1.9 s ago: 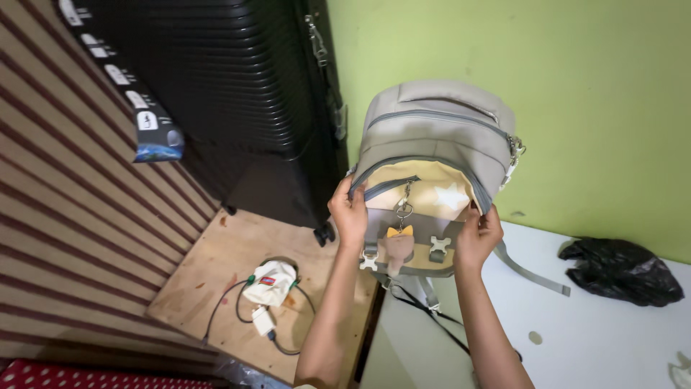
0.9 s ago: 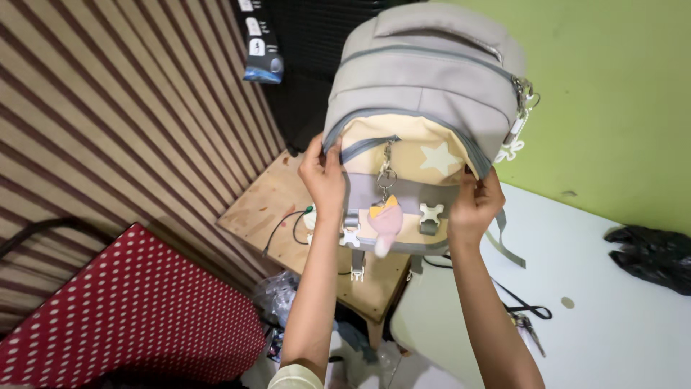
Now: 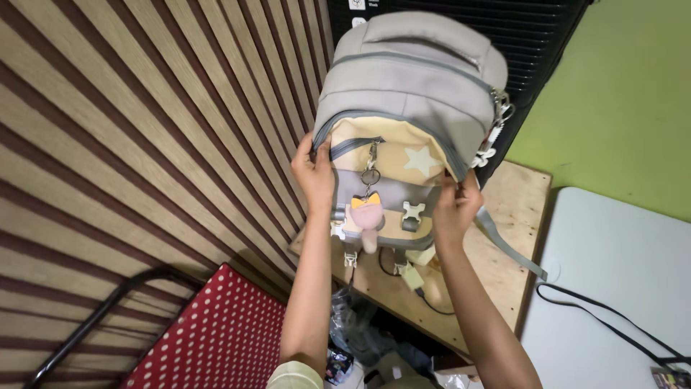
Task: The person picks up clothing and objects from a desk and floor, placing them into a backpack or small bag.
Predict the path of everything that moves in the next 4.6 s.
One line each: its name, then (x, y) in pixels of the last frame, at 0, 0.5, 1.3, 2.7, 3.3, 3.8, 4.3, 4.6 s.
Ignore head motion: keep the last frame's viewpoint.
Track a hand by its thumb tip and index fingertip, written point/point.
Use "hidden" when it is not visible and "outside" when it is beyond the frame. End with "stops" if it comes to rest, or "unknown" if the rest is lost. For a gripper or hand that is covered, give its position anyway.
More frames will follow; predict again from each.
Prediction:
grey and cream backpack: (402, 130) (364, 138) (357, 155) (358, 150) stops
white charger with black cable: (413, 280) (413, 280) (413, 280) (413, 280) (405, 266) (444, 281) (501, 296) (552, 308)
left hand: (325, 141)/(324, 132) (296, 143)/(296, 139) (298, 156)/(295, 150) (361, 258)/(359, 242) (376, 274)/(377, 257) (409, 279)/(408, 261) (442, 288)/(443, 274) (462, 290)/(456, 271)
right hand: (450, 177)/(446, 169) (398, 176)/(396, 168) (385, 189)/(391, 174) (383, 279)/(380, 264) (398, 281)/(399, 277) (435, 292)/(438, 286) (485, 306)/(486, 301) (530, 317)/(531, 311)

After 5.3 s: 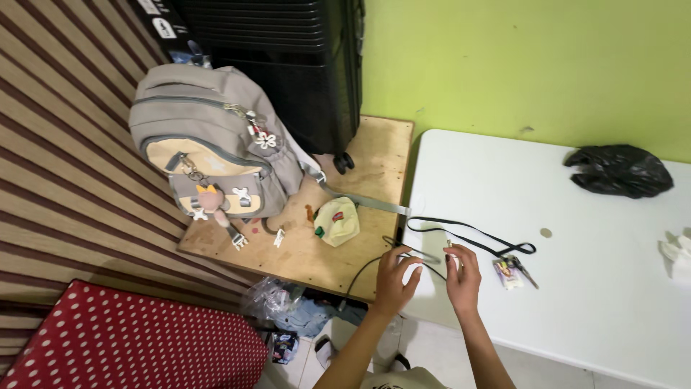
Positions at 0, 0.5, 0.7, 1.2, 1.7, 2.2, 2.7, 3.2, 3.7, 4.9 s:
white charger with black cable: (449, 257) (491, 265) (502, 266) (517, 300) (530, 320) (543, 330) (618, 365) outside outside outside
left hand: (421, 269)/(419, 261) (474, 313)/(475, 304) (478, 325)/(480, 315) (480, 327)/(471, 316) (501, 301)/(492, 297) (517, 306)/(514, 303) (563, 346)/(564, 340) outside outside outside
right hand: (450, 257)/(446, 250) (490, 261)/(492, 247) (500, 262)/(508, 246) (512, 288)/(508, 276) (510, 316)/(519, 303) (520, 327)/(533, 314) (589, 354)/(604, 348) outside outside outside

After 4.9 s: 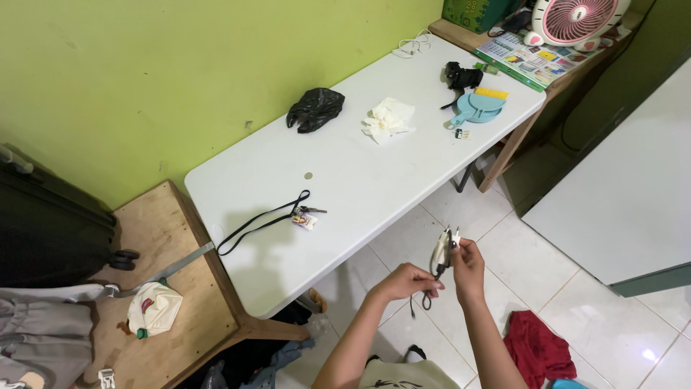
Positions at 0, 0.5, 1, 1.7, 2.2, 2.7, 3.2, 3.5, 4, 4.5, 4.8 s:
white charger with black cable: (444, 253) (452, 275) (502, 252) (563, 209) (567, 223) (618, 160) (624, 118) (627, 96) (630, 59) (589, 10) outside
left hand: (437, 285)/(441, 288) (433, 284)/(430, 279) (468, 249)/(465, 247) (548, 256)/(546, 259) (533, 229)/(531, 222) (579, 166)/(572, 167) (606, 148)/(601, 150) (614, 129)/(605, 133) (617, 90)/(597, 82) (572, 41)/(564, 35) (562, 8)/(551, 4)
right hand: (454, 245)/(452, 240) (457, 264)/(449, 261) (493, 257)/(501, 255) (566, 207)/(558, 204) (563, 221)/(555, 217) (598, 168)/(605, 165) (613, 125)/(614, 121) (619, 106)/(615, 99) (622, 70)/(615, 67) (597, 15)/(582, 19) outside

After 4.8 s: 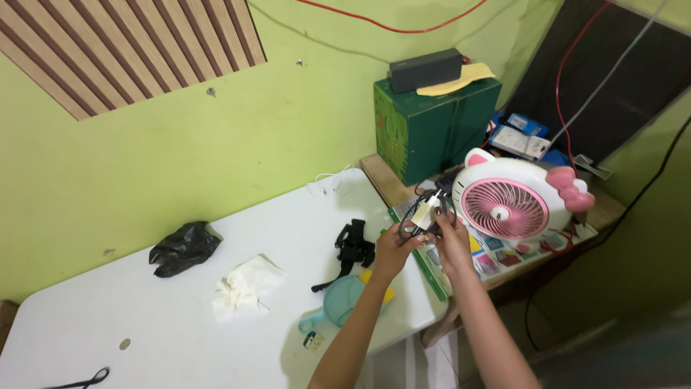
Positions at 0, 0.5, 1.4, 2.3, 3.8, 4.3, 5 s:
white charger with black cable: (426, 213) (426, 151) (411, 116) (405, 108) (392, 97) stops
left hand: (420, 238)/(414, 225) (424, 171)/(416, 163) (414, 128)/(407, 131) (410, 115)/(391, 115) (331, 179)/(330, 180) (314, 199)/(314, 200) (320, 201)/(316, 193)
right hand: (440, 212)/(437, 210) (431, 148)/(434, 144) (411, 126)/(427, 114) (412, 115)/(423, 100) (343, 171)/(342, 157) (330, 196)/(330, 185) (333, 195)/(330, 183)

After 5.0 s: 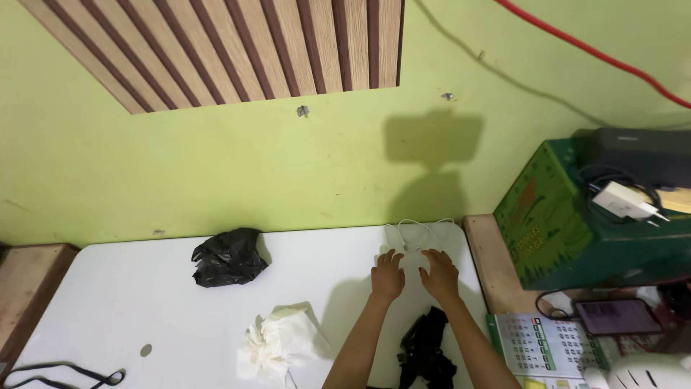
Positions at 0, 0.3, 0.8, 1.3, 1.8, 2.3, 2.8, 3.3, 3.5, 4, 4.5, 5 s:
thin white cable: (419, 234) (419, 234) (419, 234) (399, 272) (389, 311) (398, 350) outside outside outside outside outside outside
left hand: (401, 273)/(401, 256) (397, 282)/(403, 261) (401, 285)/(400, 283) (393, 288)/(393, 280) (378, 322)/(380, 312) (396, 375)/(401, 361) outside outside outside outside outside outside
right hand: (422, 270)/(424, 252) (423, 275)/(423, 254) (418, 290)/(415, 282) (407, 293)/(403, 288) (400, 326)/(394, 319) (418, 364)/(417, 349) outside outside outside outside outside outside

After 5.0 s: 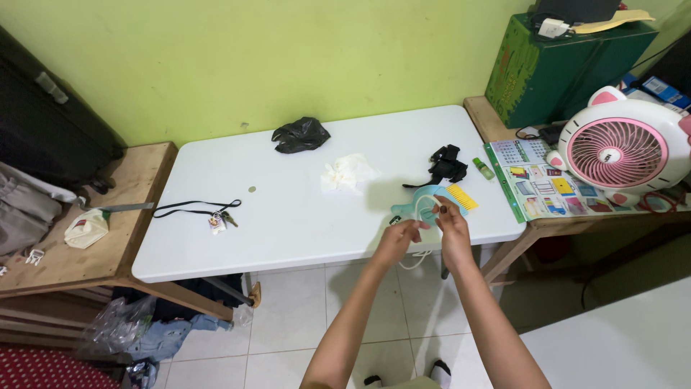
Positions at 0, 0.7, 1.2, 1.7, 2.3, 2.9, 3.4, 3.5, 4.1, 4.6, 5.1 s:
thin white cable: (422, 221) (417, 232) (421, 232) (423, 207) (427, 213) (423, 230) (442, 212) (443, 212) (433, 233) (435, 223) (432, 229)
left hand: (417, 224)/(425, 228) (420, 243)/(423, 240) (405, 217)/(405, 213) (414, 219)/(413, 219) (431, 244)/(429, 243) (422, 222)/(413, 226) (426, 214)/(430, 226) (430, 225)/(434, 229) (421, 231)/(419, 233) (420, 227)/(426, 227) (426, 249)/(425, 246)
right hand: (443, 211)/(436, 201) (423, 229)/(415, 224) (412, 245)/(419, 240) (452, 205)/(442, 204) (431, 226)/(424, 212) (434, 230)/(428, 236) (458, 216)/(447, 199) (455, 216)/(447, 196) (433, 242)/(434, 233) (449, 223)/(436, 213) (425, 245)/(436, 226)

